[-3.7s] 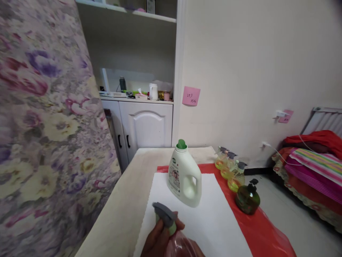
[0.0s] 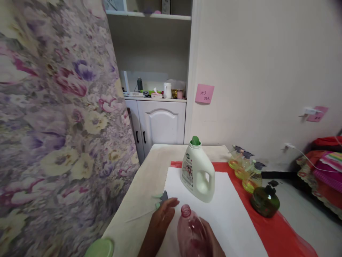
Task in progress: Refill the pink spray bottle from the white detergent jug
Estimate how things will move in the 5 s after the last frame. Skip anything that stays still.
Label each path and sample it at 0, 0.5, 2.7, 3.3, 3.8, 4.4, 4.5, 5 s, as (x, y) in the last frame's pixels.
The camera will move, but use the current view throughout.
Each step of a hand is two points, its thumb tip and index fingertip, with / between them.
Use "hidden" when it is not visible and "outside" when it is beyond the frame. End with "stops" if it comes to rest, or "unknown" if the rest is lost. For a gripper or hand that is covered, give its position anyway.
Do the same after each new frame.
pink spray bottle: (191, 234) (184, 220) (185, 226) stops
white detergent jug: (198, 171) (198, 171) hidden hidden (232, 210) (232, 209) stops
left hand: (173, 209)/(177, 200) (188, 224)/(184, 200) (192, 213)/(193, 201) (193, 211)/(195, 206) stops
right hand: (194, 242)/(192, 214) (194, 237)/(200, 205) unknown

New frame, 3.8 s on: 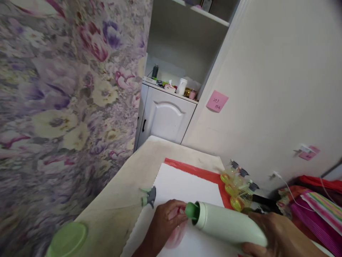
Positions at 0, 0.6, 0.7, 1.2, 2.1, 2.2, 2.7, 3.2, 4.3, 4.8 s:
right hand: (245, 246)/(242, 236) (247, 244)/(248, 237) (248, 244)/(248, 237) (249, 243)/(250, 235) (246, 242)/(250, 234) (246, 242)/(250, 234) (246, 241)/(252, 233) (246, 241)/(252, 234) (246, 240)/(253, 233) (245, 240)/(252, 231)

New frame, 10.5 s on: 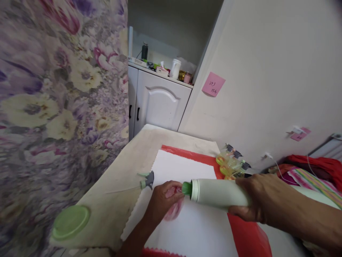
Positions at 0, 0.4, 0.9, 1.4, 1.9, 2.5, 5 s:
white detergent jug: (220, 193) (221, 194) (221, 194) (222, 202) (221, 187) (185, 159) (187, 156)
left hand: (183, 194)/(184, 190) (184, 194)/(184, 190) (183, 193)/(184, 189) (183, 193)/(184, 190) (180, 195)/(183, 188) (178, 200)/(181, 190) unknown
right hand: (232, 206)/(240, 199) (234, 207)/(241, 199) (233, 207)/(240, 199) (230, 215)/(238, 212) (228, 176)/(234, 188) (197, 157)/(195, 168) unknown

